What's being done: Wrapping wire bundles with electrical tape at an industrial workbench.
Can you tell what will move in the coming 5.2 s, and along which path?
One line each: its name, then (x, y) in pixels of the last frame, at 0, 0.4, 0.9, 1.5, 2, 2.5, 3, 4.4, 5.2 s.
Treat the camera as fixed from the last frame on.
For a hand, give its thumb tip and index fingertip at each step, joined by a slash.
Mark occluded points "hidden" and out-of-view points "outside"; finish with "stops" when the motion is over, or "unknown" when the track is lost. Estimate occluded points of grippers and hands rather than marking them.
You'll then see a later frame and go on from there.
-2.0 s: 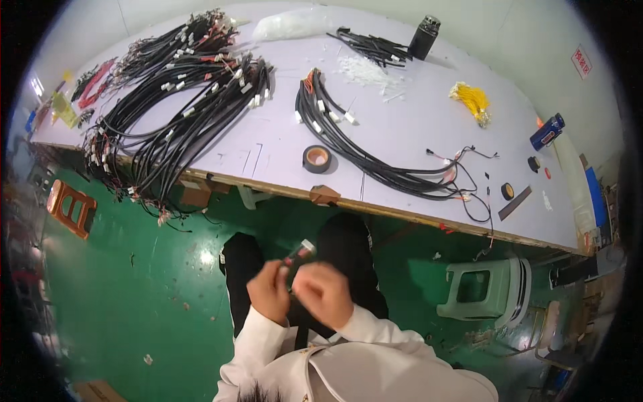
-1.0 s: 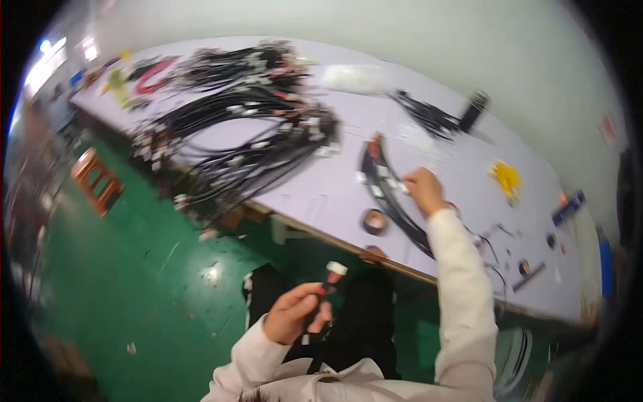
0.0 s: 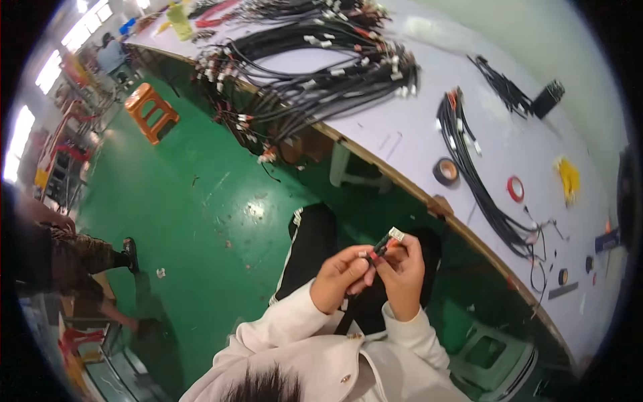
black cable harness with white connectors: (373, 255) (381, 268) (381, 270) (380, 268) (379, 270) (384, 269) (385, 270) (389, 272) (374, 294)
white zip tie: (363, 254) (372, 265) (376, 261) (384, 273) (383, 279) (379, 275) (382, 274) (382, 261) (377, 276)
left hand: (366, 263)/(376, 247) (373, 273)/(386, 259) (374, 279)/(385, 262) (371, 275)/(380, 261) (370, 276)/(380, 264) (372, 277)/(379, 262) (373, 279)/(381, 261) (377, 281)/(384, 267) (365, 296)/(375, 289)
right hand: (378, 258)/(392, 242) (387, 272)/(380, 278) (389, 277)/(390, 275) (392, 292)/(394, 281) (383, 297)/(385, 289) (384, 291)/(388, 290) (386, 290)/(394, 292) (407, 273)/(414, 282) (397, 263)/(384, 259)

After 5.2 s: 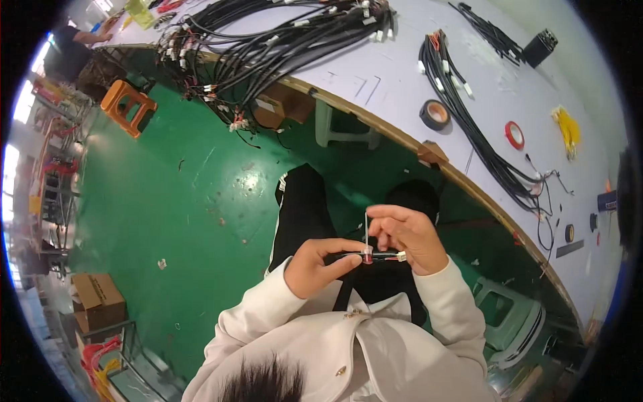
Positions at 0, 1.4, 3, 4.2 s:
white zip tie: (367, 237) (370, 248) (361, 251) hidden
right hand: (387, 220)/(373, 217) (370, 232)/(368, 229) (364, 233)/(365, 231) (354, 226)/(358, 224)

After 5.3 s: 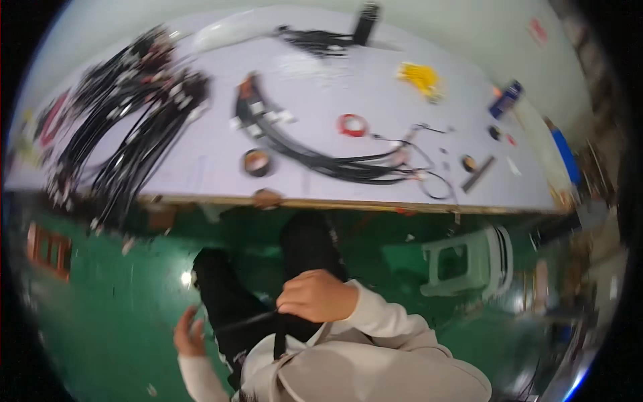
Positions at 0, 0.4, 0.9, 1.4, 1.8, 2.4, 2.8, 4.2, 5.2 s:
black cable harness with white connectors: (256, 320) (267, 292) (230, 280) (249, 286) (260, 300) (272, 307) (265, 306) stops
large black electrical tape roll: (257, 162) (257, 162) (251, 169) (277, 289) (288, 298) (271, 297) (275, 294) (262, 288) (260, 291)
left hand: (198, 323)/(194, 310) (260, 300)/(274, 295) (226, 292)/(239, 273) (252, 302)/(246, 274) (273, 315)/(257, 289) (267, 314)/(253, 281) (261, 311)/(255, 287) (261, 308)/(267, 319) (255, 307)/(266, 322)
right hand: (285, 310)/(287, 307) (278, 289)/(278, 285) (259, 186)/(259, 175) (287, 290)/(264, 285) (281, 304)/(269, 300) (279, 304)/(259, 287) (285, 314)/(263, 286) (281, 308)/(267, 275) (269, 308)/(252, 279)

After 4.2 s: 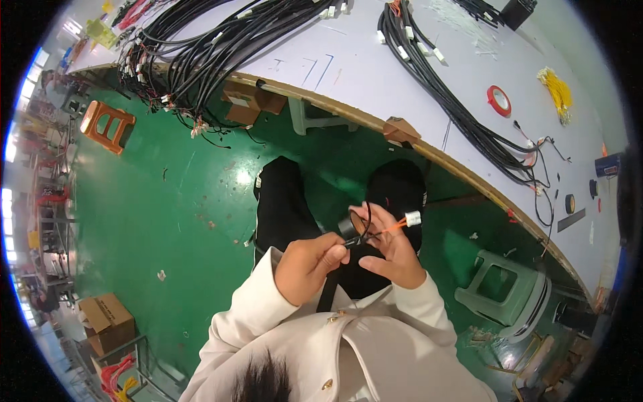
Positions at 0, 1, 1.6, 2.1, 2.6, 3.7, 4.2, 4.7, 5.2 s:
black cable harness with white connectors: (351, 242) (348, 245) (353, 236) (350, 254) (349, 245) (357, 227) (236, 186) (138, 240) (90, 255)
large black electrical tape roll: (353, 225) (353, 228) (377, 237) (352, 226) (370, 259) hidden hidden hidden (388, 78)
left hand: (344, 248)/(340, 262) (341, 245)/(340, 265) (335, 248)/(343, 233) (345, 255)/(348, 265) (342, 248)/(345, 243) (348, 235)/(345, 231) (229, 188)/(238, 187) (88, 210)/(108, 220) unknown
right hand: (363, 258)/(365, 213) (354, 254)/(350, 211) (403, 234)/(363, 245) (357, 269)/(361, 196) (354, 274)/(352, 247) (362, 232)/(357, 223) (348, 283)/(350, 280) (356, 81)/(376, 71) (246, 235)/(243, 209)

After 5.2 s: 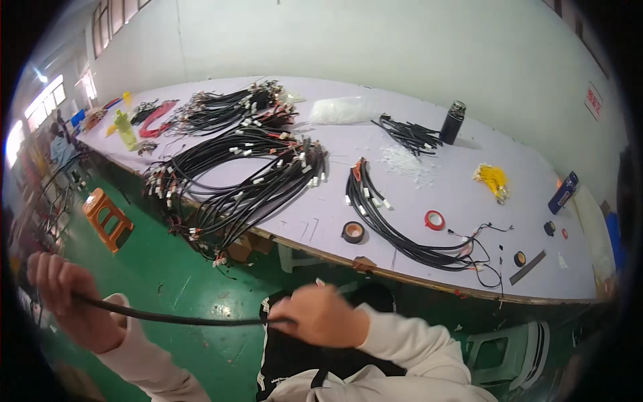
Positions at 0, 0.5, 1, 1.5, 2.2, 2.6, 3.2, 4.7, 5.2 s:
black cable harness with white connectors: (186, 321) (268, 207) hidden hidden hidden hidden hidden hidden hidden
black cable harness with white connectors: hidden hidden (389, 198) (381, 327) (360, 349) (407, 340) (336, 338) (261, 318) (299, 317)
left hand: (37, 259)/(40, 281) (201, 226)/(211, 223) (284, 269)/(296, 270) (346, 316)/(369, 310) (340, 345)/(350, 337) (296, 316)/(312, 321) (236, 300)/(245, 297) (166, 299)/(175, 285) (216, 288)/(224, 277)
right hand: (279, 327)/(278, 312) (367, 162)/(375, 166) (393, 144)/(390, 148) (363, 343)/(364, 325) (363, 360)/(365, 349) (453, 238)/(463, 242) (487, 323)/(477, 324) (338, 305)/(338, 305) (342, 324)/(341, 324)

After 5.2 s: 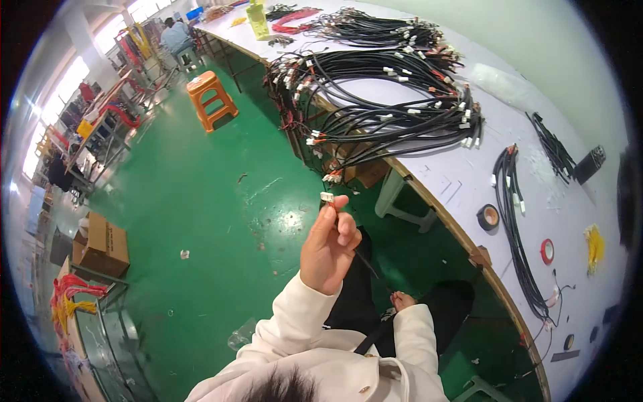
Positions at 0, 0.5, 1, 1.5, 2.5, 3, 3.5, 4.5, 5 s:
black cable harness with white connectors: (370, 267) (418, 278) (423, 307) (424, 305) (421, 301) (412, 280) (411, 286) (409, 320) (408, 319)
large black electrical tape roll: (488, 217) (488, 217) (488, 217) (488, 217) (488, 217) (477, 212) (430, 306) (414, 317) (416, 326)
left hand: (318, 209)/(334, 199) (414, 275)/(425, 286) (419, 309)/(425, 314) (422, 306)/(424, 318) (420, 302)/(417, 316) (411, 282)/(411, 296) (407, 285)/(407, 300) (409, 318)/(401, 335) (409, 318)/(399, 334)
right hand: (394, 290)/(394, 290) (431, 275)/(428, 266) (438, 294)/(434, 296) (444, 298)/(438, 299) (430, 298)/(423, 296) (474, 222)/(477, 196) (435, 313)/(422, 288) (415, 321)/(405, 306) (412, 333)/(410, 310)

